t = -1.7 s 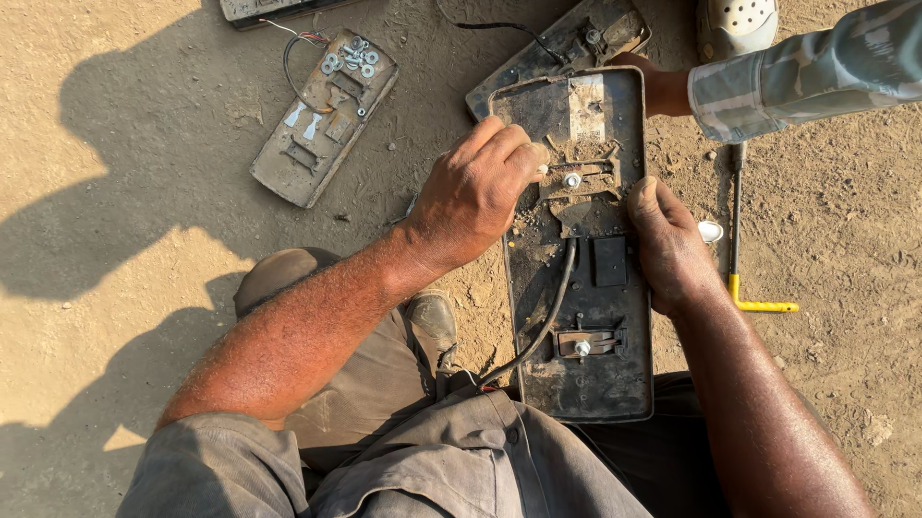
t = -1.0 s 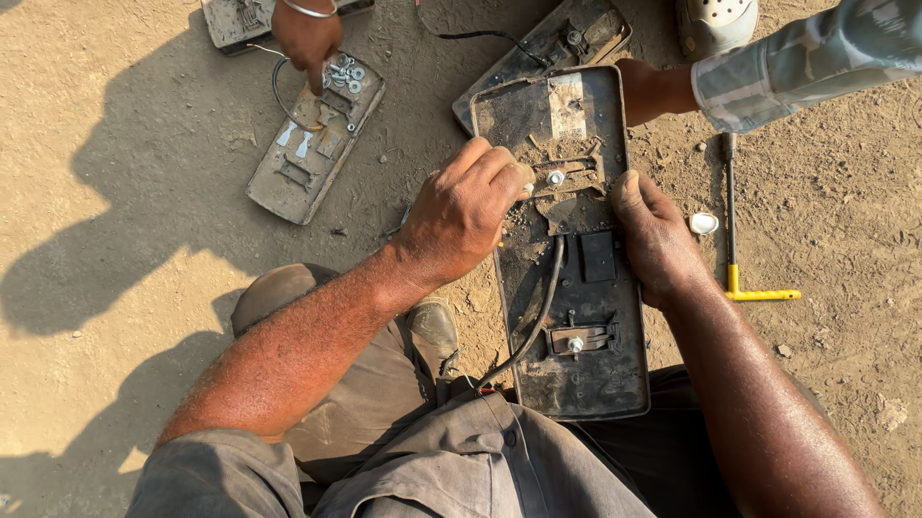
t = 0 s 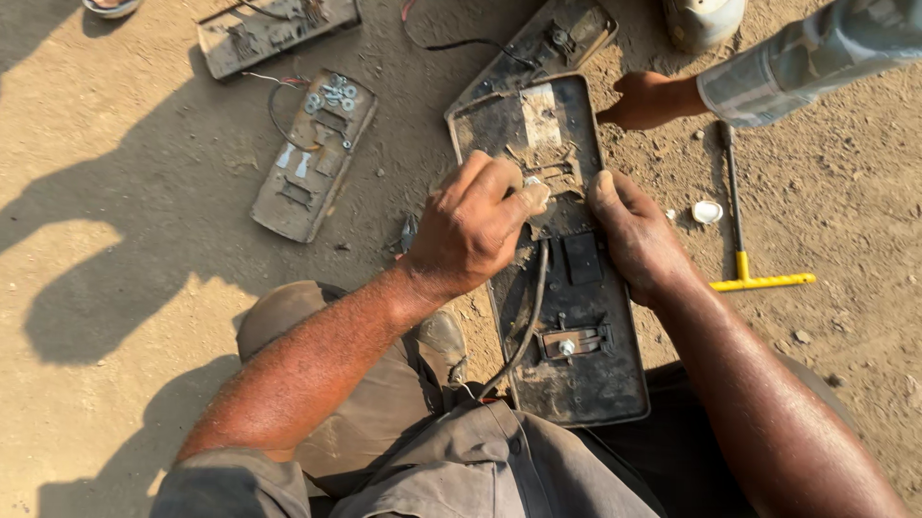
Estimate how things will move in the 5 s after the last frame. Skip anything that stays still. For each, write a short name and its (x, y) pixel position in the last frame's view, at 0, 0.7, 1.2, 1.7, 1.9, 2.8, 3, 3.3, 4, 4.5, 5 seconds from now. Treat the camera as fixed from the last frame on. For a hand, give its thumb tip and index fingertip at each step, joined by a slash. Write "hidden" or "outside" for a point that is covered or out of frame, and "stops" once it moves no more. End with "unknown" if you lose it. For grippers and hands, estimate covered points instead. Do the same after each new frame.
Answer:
black rectangular tail-light housing with cable: (550, 252) (550, 248) (551, 244) (548, 247) (548, 244) (550, 243) (550, 240) (550, 239) (579, 203) (626, 156) (420, 228)
small white glue tube: (533, 181) (524, 181) hidden hidden hidden (522, 191) (516, 191) (512, 189) (459, 172) (498, 243) hidden
left hand: (538, 206)/(539, 194) (525, 196)/(542, 180) (521, 205)/(538, 186) (527, 205)/(540, 188) (524, 203)/(534, 188) (511, 195)/(517, 180) (515, 197)/(515, 183) (512, 195)/(512, 182) (460, 178)/(457, 189) (493, 241)/(486, 243) (365, 258)/(401, 240)
right hand: (605, 180)/(589, 179) (604, 175)/(586, 174) (609, 172)/(585, 175) (604, 175)/(583, 177) (606, 172)/(585, 175) (608, 172)/(592, 171) (610, 171)/(592, 172) (610, 168)/(591, 169) (653, 131)/(621, 132) (687, 92)/(668, 99) (412, 159)/(438, 148)

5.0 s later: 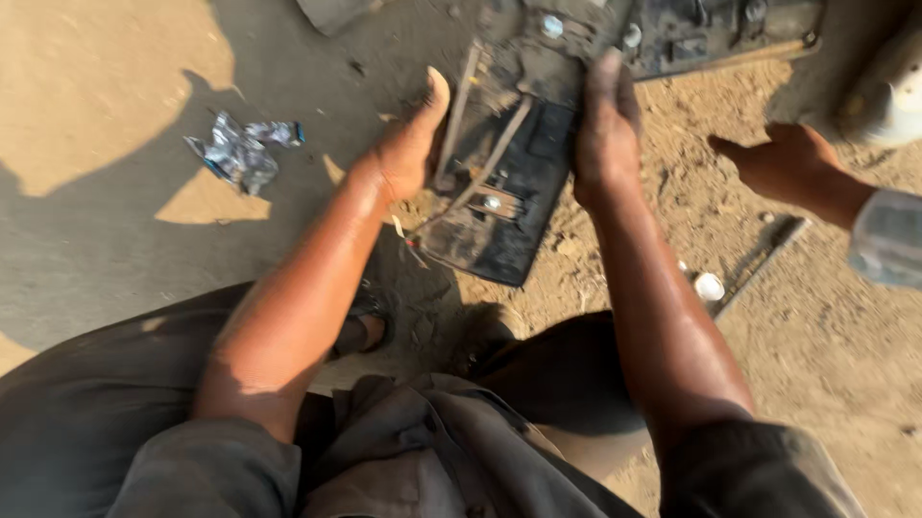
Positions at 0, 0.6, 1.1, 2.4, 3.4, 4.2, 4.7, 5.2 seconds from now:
black rectangular tail-light housing with cable: (516, 122) (467, 137) (464, 173) (522, 197) (527, 198) (499, 200) (506, 200) (529, 204)
left hand: (435, 92)/(469, 103) (419, 113)/(422, 112) (420, 156)/(425, 155) (498, 175)/(504, 175) (507, 173)/(513, 170) (467, 182)/(473, 173) (479, 183)/(481, 178) (519, 176)/(518, 172)
right hand: (613, 61)/(610, 60) (638, 169)/(631, 170) (602, 199)/(610, 179) (582, 133)/(579, 128) (586, 126)/(571, 124) (570, 237)/(571, 209) (591, 220)/(585, 220) (590, 132)/(589, 125)

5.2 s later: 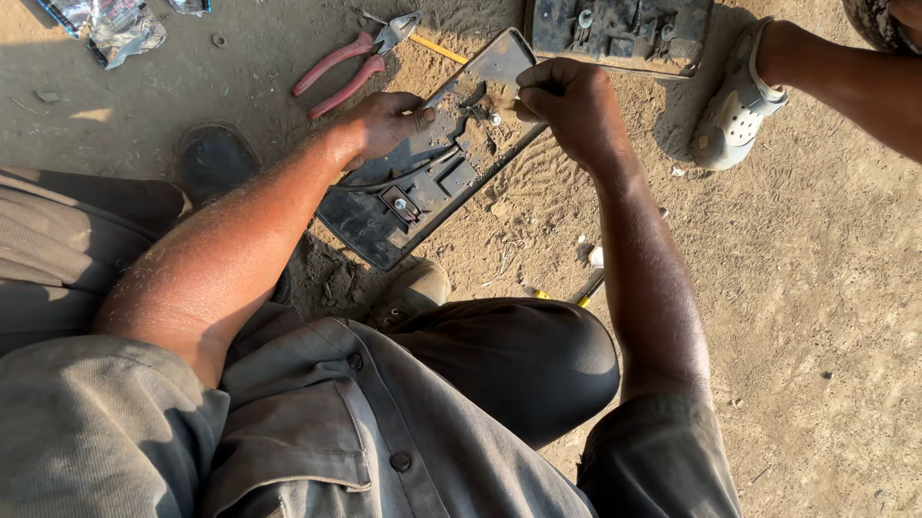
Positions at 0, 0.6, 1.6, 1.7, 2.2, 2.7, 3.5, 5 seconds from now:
black rectangular tail-light housing with cable: (436, 151) (449, 152) (491, 119) (491, 100) (466, 91) (486, 91) (508, 87) (542, 94)
left hand: (434, 118)/(426, 111) (456, 115)/(449, 115) (483, 76)/(469, 81) (489, 79)/(465, 84) (470, 56)/(445, 65) (499, 55)/(485, 40) outside/(620, 35) (594, 16)/(618, 51)
right hand: (527, 91)/(525, 83) (520, 90)/(519, 84) (592, 138)/(599, 140) (596, 143)/(580, 149) (581, 141)/(528, 121) (600, 167)/(541, 124) (513, 153)/(523, 140) (525, 150)/(537, 123)

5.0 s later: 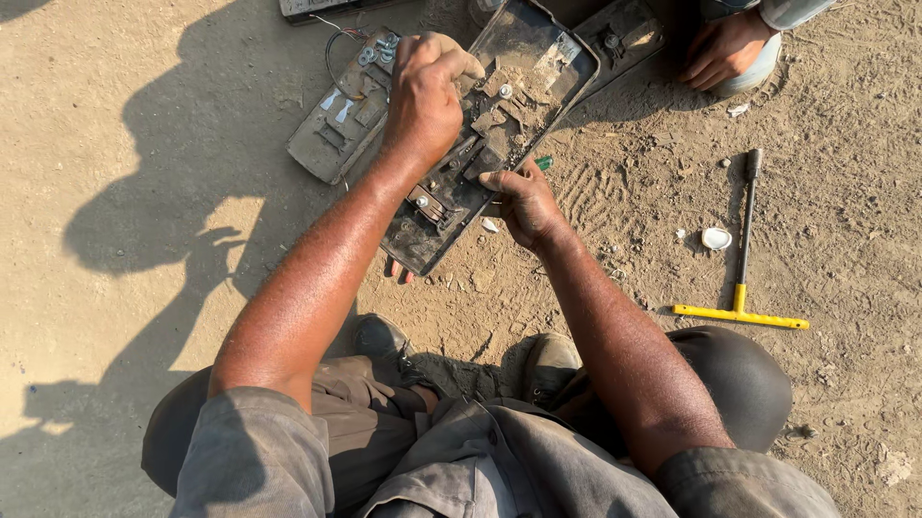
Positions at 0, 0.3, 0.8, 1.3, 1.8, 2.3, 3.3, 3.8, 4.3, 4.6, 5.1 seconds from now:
black rectangular tail-light housing with cable: (483, 138) (466, 148) (459, 159) (463, 168) (463, 162) (468, 167) (480, 209) (474, 193) stops
small white glue tube: (330, 99) (330, 99) (330, 99) (330, 99) (330, 99) (330, 99) (330, 99) (365, 116) (404, 134) (430, 146) (484, 220)
left hand: (441, 82)/(470, 80) (461, 76)/(474, 84) (464, 82)/(455, 87) (448, 75)/(479, 89) (409, 139)/(410, 136) (384, 145)/(387, 146) (312, 111)/(307, 105) unknown
right hand: (488, 175)/(495, 155) (485, 185)/(504, 160) (475, 192)/(480, 158) (481, 201)/(502, 167) (483, 196)/(480, 169) (486, 195)/(493, 178) (501, 223)/(497, 228) (499, 233)/(513, 223) (527, 255)/(528, 233) (517, 240)/(512, 228) (487, 207)/(490, 212)

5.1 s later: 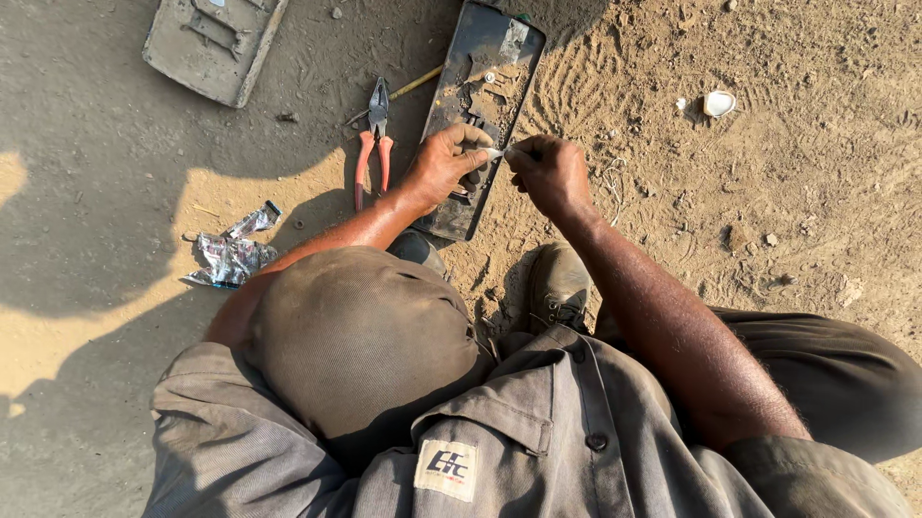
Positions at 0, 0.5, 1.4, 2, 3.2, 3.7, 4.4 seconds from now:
small white glue tube: (490, 152) (496, 146) (474, 110) (483, 65) hidden hidden hidden
left hand: (487, 156)/(490, 147) (478, 152)/(486, 138) (461, 114)/(474, 116) (477, 57)/(479, 56) (479, 62)/(475, 69) stops
right hand: (512, 154)/(513, 158) (508, 149)/(513, 157) (556, 153)/(566, 132) (740, 220)/(774, 159) (709, 238)/(733, 176) stops

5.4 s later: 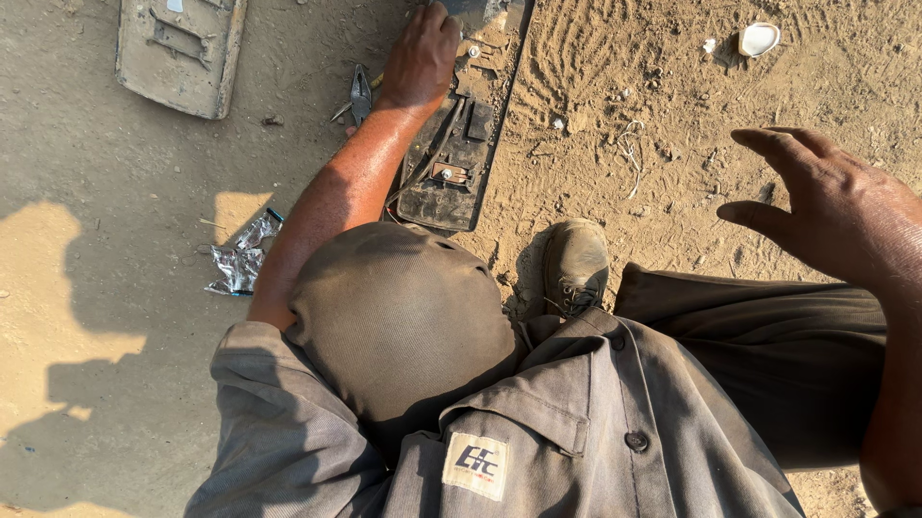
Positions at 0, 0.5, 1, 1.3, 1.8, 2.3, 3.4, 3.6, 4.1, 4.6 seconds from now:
left hand: (448, 33)/(445, 32) (445, 35)/(446, 29) (440, 47)/(440, 41) (438, 50)/(438, 51) (434, 54)/(438, 50) (444, 59)/(449, 59) (452, 64)/(454, 60) (463, 67)/(461, 65) (470, 68)/(469, 74) (455, 67)/(455, 60)

